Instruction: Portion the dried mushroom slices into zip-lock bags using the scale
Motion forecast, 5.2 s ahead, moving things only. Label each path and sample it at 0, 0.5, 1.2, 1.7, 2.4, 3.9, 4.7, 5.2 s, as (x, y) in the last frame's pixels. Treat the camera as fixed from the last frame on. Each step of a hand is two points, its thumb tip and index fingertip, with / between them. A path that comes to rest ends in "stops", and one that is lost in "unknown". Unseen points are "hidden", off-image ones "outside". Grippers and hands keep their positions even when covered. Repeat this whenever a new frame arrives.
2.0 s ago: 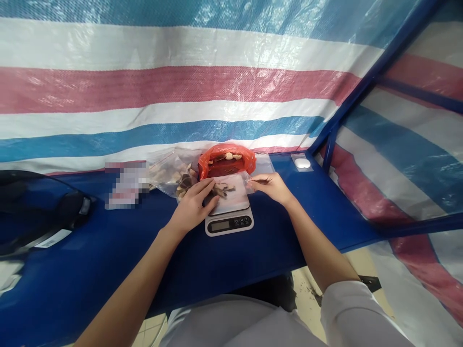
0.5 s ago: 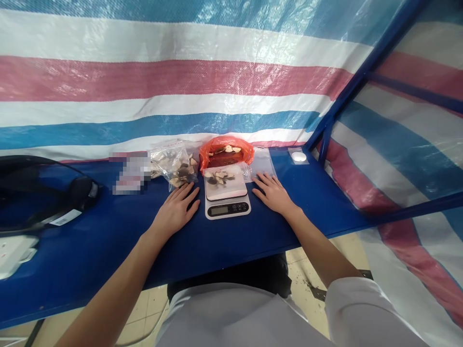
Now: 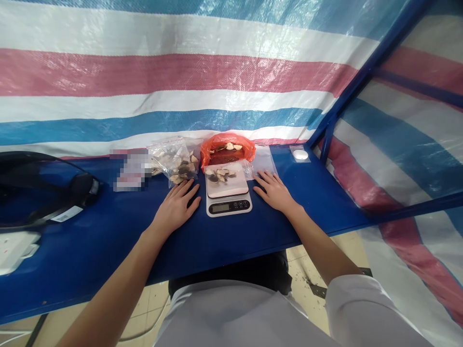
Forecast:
left hand: (199, 198)/(201, 185) (200, 198)/(200, 185) (202, 188)/(203, 178) (215, 184)/(217, 174) (224, 162)/(225, 158) (216, 160)/(217, 164) (215, 156)/(215, 160) (212, 154)/(211, 158)
right hand: (255, 188)/(252, 177) (255, 187)/(252, 176) (258, 172)/(254, 166) (243, 172)/(244, 167) (235, 165)/(232, 161) (237, 159)/(237, 159) (235, 155)/(235, 157) (235, 153)/(235, 156)

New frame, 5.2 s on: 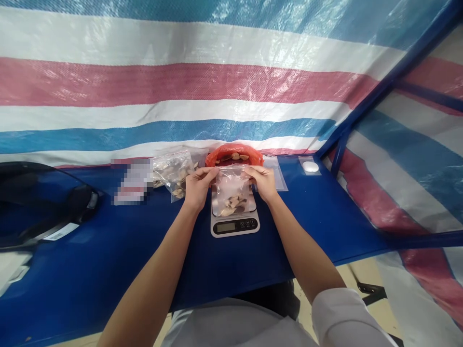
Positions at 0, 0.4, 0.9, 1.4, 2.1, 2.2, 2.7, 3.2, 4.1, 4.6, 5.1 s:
clear zip-lock bag filled with mushroom slices: (233, 193) (233, 195) (233, 198) (233, 199) stops
left hand: (219, 169)/(218, 171) (218, 171)/(217, 173) (221, 174)/(220, 175) (226, 175)/(224, 177) (227, 176)/(225, 176) (229, 175)/(227, 175) (230, 174)/(228, 177) (232, 177)/(230, 180) (231, 178)/(228, 180) (230, 178)/(228, 181) (228, 176)/(225, 178)
right hand: (244, 167)/(243, 170) (244, 170)/(243, 173) (242, 172)/(242, 176) (240, 172)/(241, 175) (239, 174)/(238, 178) (239, 174)/(238, 178) (241, 172)/(239, 174) (240, 174)/(238, 179) stops

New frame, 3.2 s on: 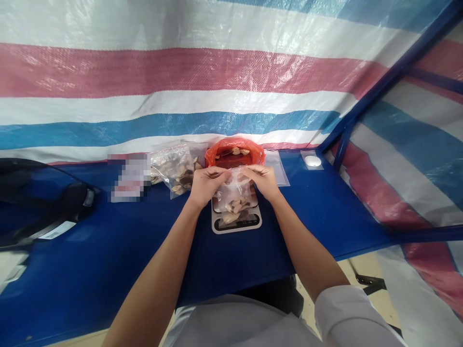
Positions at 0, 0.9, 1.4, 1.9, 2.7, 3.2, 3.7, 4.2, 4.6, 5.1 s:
clear zip-lock bag filled with mushroom slices: (235, 197) (236, 198) (238, 197) (237, 197) (236, 196) (234, 195) (216, 191) (182, 180) (164, 176) (157, 163)
left hand: (233, 172)/(230, 175) (231, 173)/(228, 175) (231, 173)/(228, 176) (228, 171)/(225, 173) (223, 170)/(224, 172) (224, 170)/(226, 174) (203, 164)/(206, 171) (174, 174)/(173, 171) (139, 168)/(139, 167) (127, 149)/(128, 152)
right hand: (240, 168)/(239, 174) (239, 171)/(239, 173) (241, 169)/(241, 173) (240, 169)/(240, 173) (245, 167)/(242, 171) (244, 168)/(241, 174) (221, 173)/(220, 171) (184, 164)/(185, 162) (182, 151)/(183, 145) (179, 134)/(180, 132)

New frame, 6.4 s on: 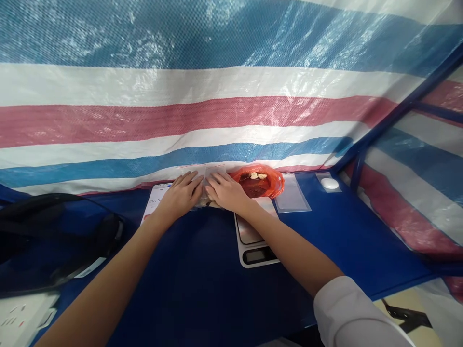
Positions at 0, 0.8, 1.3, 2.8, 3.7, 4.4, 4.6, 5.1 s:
clear zip-lock bag filled with mushroom slices: (202, 195) (190, 193) stops
clear zip-lock bag: hidden hidden (294, 191) (291, 188) (300, 204) (272, 220) (271, 215) (262, 218)
left hand: (201, 186)/(204, 178) (223, 204)/(225, 195) (232, 226)/(231, 213) (231, 227)/(228, 212) (229, 224)/(228, 213) (263, 204)/(264, 200) (260, 203)/(257, 200) (256, 198)/(253, 198)
right hand: (207, 187)/(207, 179) (247, 196)/(242, 189) (284, 214)/(279, 204) (283, 197)/(279, 190) (303, 200)/(296, 196) (286, 203)/(277, 198) (285, 198)/(276, 196) (265, 191)/(256, 190)

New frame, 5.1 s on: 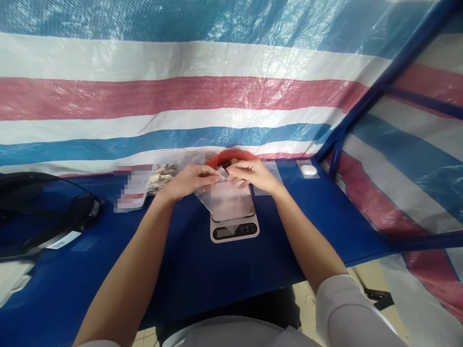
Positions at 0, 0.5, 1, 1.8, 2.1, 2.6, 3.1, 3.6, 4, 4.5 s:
clear zip-lock bag: (225, 196) (231, 192) (230, 194) (224, 194) (219, 193) (216, 192) (226, 186) (226, 185) (223, 180) (224, 180)
left hand: (223, 179)/(223, 180) (224, 176)/(221, 182) (223, 175)/(221, 177) (225, 172)/(222, 180) (227, 173)/(224, 182) (221, 179)/(216, 188) (228, 177)/(224, 165) (241, 193)/(220, 160) (233, 182)/(225, 164) (235, 184)/(226, 165)
right hand: (229, 171)/(225, 172) (232, 169)/(232, 173) (231, 174)/(229, 177) (227, 175)/(225, 178) (223, 180)/(223, 183) (229, 178)/(230, 182) (234, 175)/(238, 180) (229, 174)/(234, 179) (232, 171)/(233, 176) (224, 174)/(224, 179)

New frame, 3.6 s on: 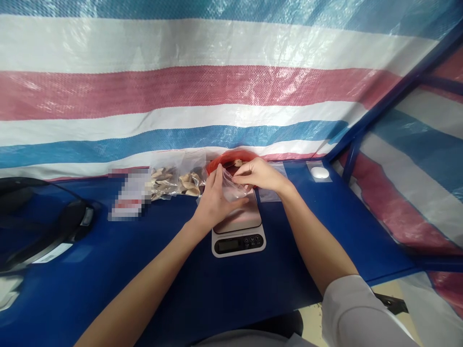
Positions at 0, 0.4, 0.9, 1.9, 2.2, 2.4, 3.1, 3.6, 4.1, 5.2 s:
clear zip-lock bag: (230, 194) (227, 188) (227, 189) (215, 181) (214, 181) (215, 180) (215, 180) (220, 182) (222, 186) (217, 179)
pinch of dried mushroom slices: hidden hidden hidden hidden hidden hidden (243, 169) (237, 165) (231, 175) hidden
left hand: (246, 200)/(223, 163) (238, 189)/(228, 168) (240, 191)/(230, 169) (226, 178)/(219, 167) (225, 178)/(220, 168) (225, 178)/(221, 167) (225, 179)/(221, 169) (231, 184)/(226, 168) (237, 188)/(233, 173) (226, 180)/(222, 168)
right hand: (233, 181)/(238, 187) (237, 177)/(238, 182) (228, 182)/(228, 187) (245, 167)/(238, 165) (244, 163)/(238, 163) (244, 164)/(238, 162) (242, 167)/(236, 167) (237, 167)/(232, 164) (226, 180)/(219, 184) (235, 162)/(233, 161)

